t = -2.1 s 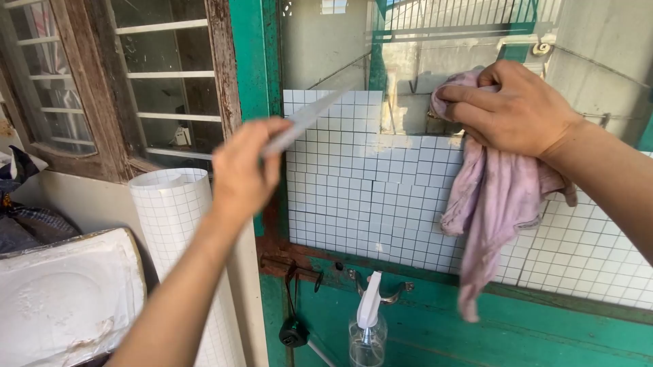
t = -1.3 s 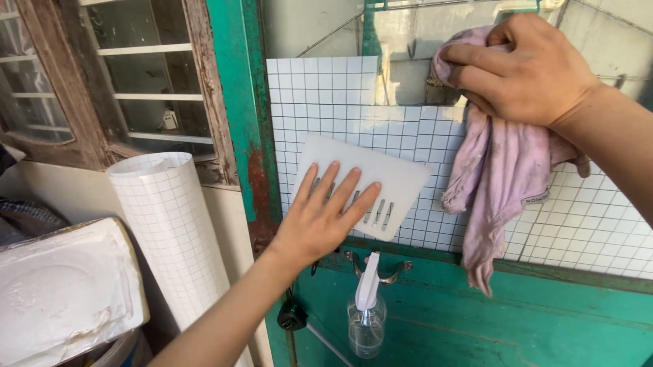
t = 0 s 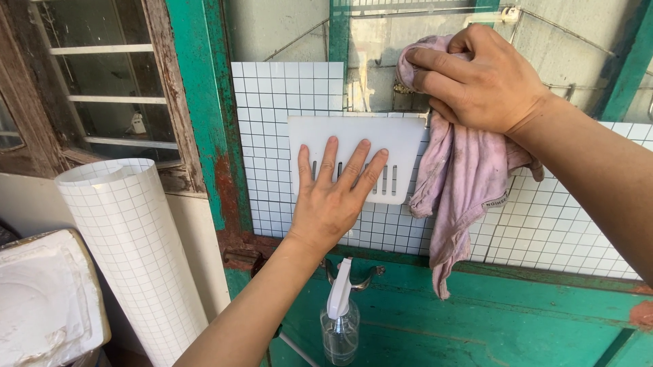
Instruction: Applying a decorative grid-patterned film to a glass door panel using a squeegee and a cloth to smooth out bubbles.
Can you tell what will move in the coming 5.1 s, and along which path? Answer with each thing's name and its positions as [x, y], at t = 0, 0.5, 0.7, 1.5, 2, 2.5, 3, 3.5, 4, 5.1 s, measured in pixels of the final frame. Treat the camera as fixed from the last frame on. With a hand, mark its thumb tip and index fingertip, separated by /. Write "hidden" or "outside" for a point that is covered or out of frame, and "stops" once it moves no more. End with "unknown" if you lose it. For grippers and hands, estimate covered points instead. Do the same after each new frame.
white slotted plastic squeegee: [354, 159] [353, 156] [353, 156] [353, 155] [345, 156] [346, 155] [353, 155] [341, 155] [354, 157] [456, 211]
pink cloth: [467, 168] [465, 168] [465, 168] [463, 168] [416, 196] [430, 198] [494, 195] [397, 202] [506, 187] outside
left hand: [351, 175]/[383, 152] [356, 171]/[382, 150] [348, 173]/[382, 150] [352, 172]/[381, 151] [356, 184]/[379, 152] [358, 179]/[380, 152] [353, 175]/[383, 151] [355, 181]/[375, 157] [354, 175]/[383, 152] [477, 224]/[504, 205]
right hand: [426, 86]/[422, 78] [425, 86]/[421, 78] [424, 86]/[419, 79] [421, 85]/[419, 79] [381, 144]/[333, 128] [386, 129]/[382, 128] [451, 131]/[432, 127] [358, 134]/[356, 130] [485, 116]/[455, 112] outside/[590, 144]

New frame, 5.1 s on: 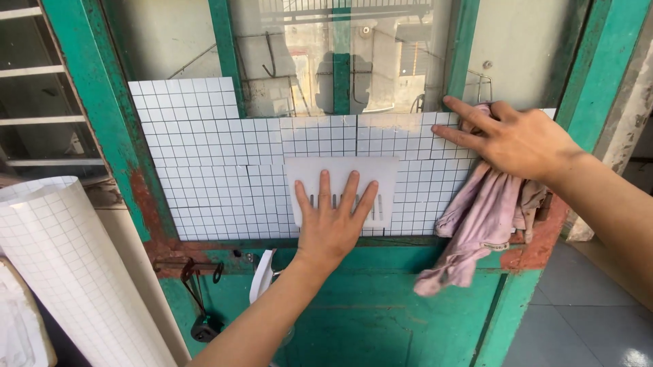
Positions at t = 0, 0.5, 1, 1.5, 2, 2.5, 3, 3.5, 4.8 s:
white slotted plastic squeegee: [342, 192] [347, 164] [349, 155] [338, 153] [335, 152] [324, 160] [334, 153] [346, 151] [92, 123]
pink cloth: [488, 201] [494, 204] [457, 175] [391, 173] [390, 178] [371, 191] [387, 192] [468, 212] [430, 228]
left hand: [361, 200]/[374, 182] [363, 174]/[380, 154] [365, 165]/[383, 146] [358, 168]/[361, 167] [355, 167]/[365, 149] [352, 179]/[354, 156] [349, 172]/[359, 163] [360, 166]/[379, 144] [80, 144]/[98, 129]
right hand: [490, 139]/[438, 128] [484, 144]/[435, 129] [434, 114]/[420, 77] [363, 111]/[338, 90] [352, 113]/[320, 106] [298, 127]/[290, 125] [349, 135]/[357, 128] [453, 163]/[415, 148] [417, 166]/[368, 149]

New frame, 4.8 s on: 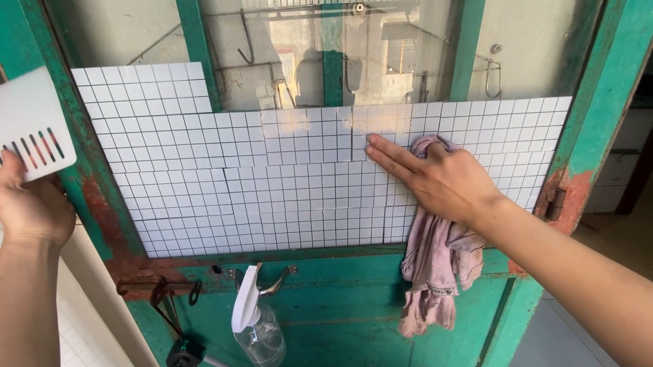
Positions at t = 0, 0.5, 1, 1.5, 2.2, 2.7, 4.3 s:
pink cloth: [441, 240] [440, 239] [442, 240] [443, 241] [416, 242] [418, 242] [462, 256]
left hand: [11, 151]/[39, 131] [16, 149]/[47, 130] stops
right hand: [424, 168]/[367, 150] [423, 169]/[367, 150] [423, 170]/[367, 152] [421, 171]/[365, 153] [398, 165]/[354, 127] [401, 166]/[353, 128] [458, 194]/[435, 158]

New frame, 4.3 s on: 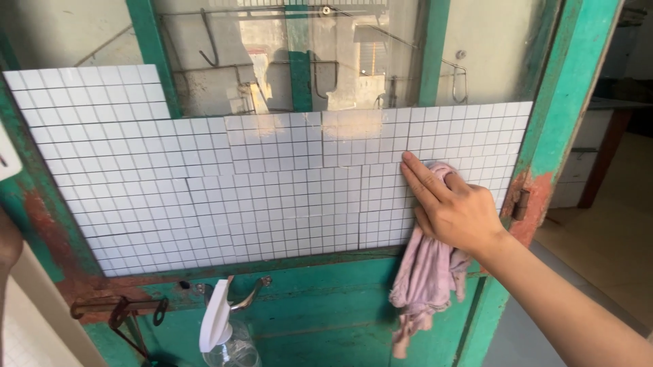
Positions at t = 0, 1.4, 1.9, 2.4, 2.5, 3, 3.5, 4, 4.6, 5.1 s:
white slotted plastic squeegee: hidden outside outside [329, 308] [312, 291] [271, 214] [268, 219] [267, 218] [269, 210] [271, 210]
pink cloth: [432, 260] outside outside outside outside [355, 274] [350, 269] [348, 269] [349, 262] [349, 262]
right hand: [426, 198]/[403, 163] outside/[373, 366] outside/[466, 355] [381, 303]/[428, 289] [356, 271]/[398, 258] [301, 196]/[328, 187] [299, 202]/[328, 190] [298, 201]/[326, 188] [298, 195]/[326, 186] [302, 196]/[330, 188]

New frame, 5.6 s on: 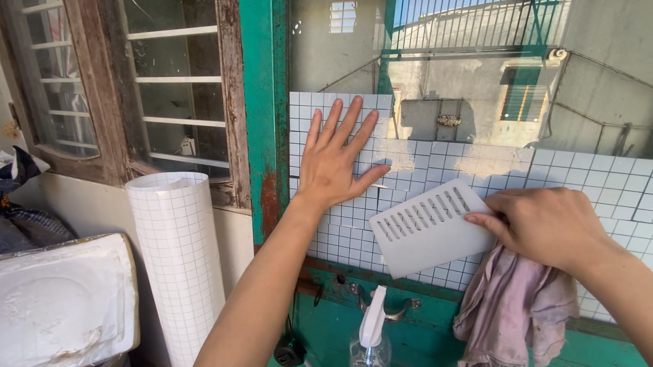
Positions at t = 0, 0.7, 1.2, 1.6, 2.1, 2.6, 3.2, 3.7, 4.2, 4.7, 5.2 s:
left hand: [388, 167]/[375, 112] [394, 165]/[374, 108] [396, 167]/[375, 112] [395, 167]/[376, 111] [395, 167]/[385, 122] [391, 166]/[380, 123] [357, 139]/[326, 94] [351, 217]/[341, 175] [369, 239]/[359, 196] [361, 233]/[349, 198] [362, 235]/[348, 197]

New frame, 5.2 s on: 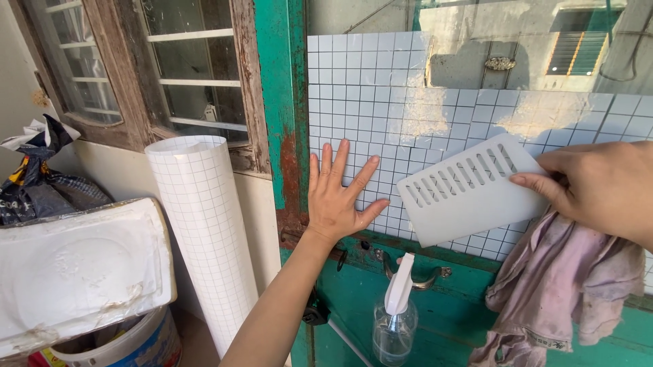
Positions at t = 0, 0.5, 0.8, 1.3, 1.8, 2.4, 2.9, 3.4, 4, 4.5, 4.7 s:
white slotted plastic squeegee: [474, 191] [480, 207] [484, 212] [478, 211] [476, 210] [467, 224] [422, 149] [404, 85] [372, 107] [243, 81] [335, 109]
pink cloth: [563, 280] [577, 283] [594, 281] [585, 277] [580, 280] [565, 312] [555, 325] [554, 341] [512, 318] [459, 308] [462, 313]
left hand: [390, 200]/[376, 159] [413, 207]/[402, 159] [418, 211]/[407, 162] [427, 219]/[420, 167] [425, 220]/[419, 169] [393, 195]/[409, 170] [403, 152]/[383, 133] [395, 84]/[359, 71] [352, 104]/[317, 90] [244, 108]/[213, 110] [313, 141]/[299, 134]
right hand: [517, 182]/[554, 190] [534, 196]/[566, 196] [542, 200]/[550, 195] [539, 196]/[552, 192] [536, 195]/[542, 190] [521, 220]/[548, 220] [511, 222]/[519, 158] [485, 219]/[466, 170] [459, 210]/[452, 160] [421, 210]/[397, 168] [422, 211]/[398, 169]

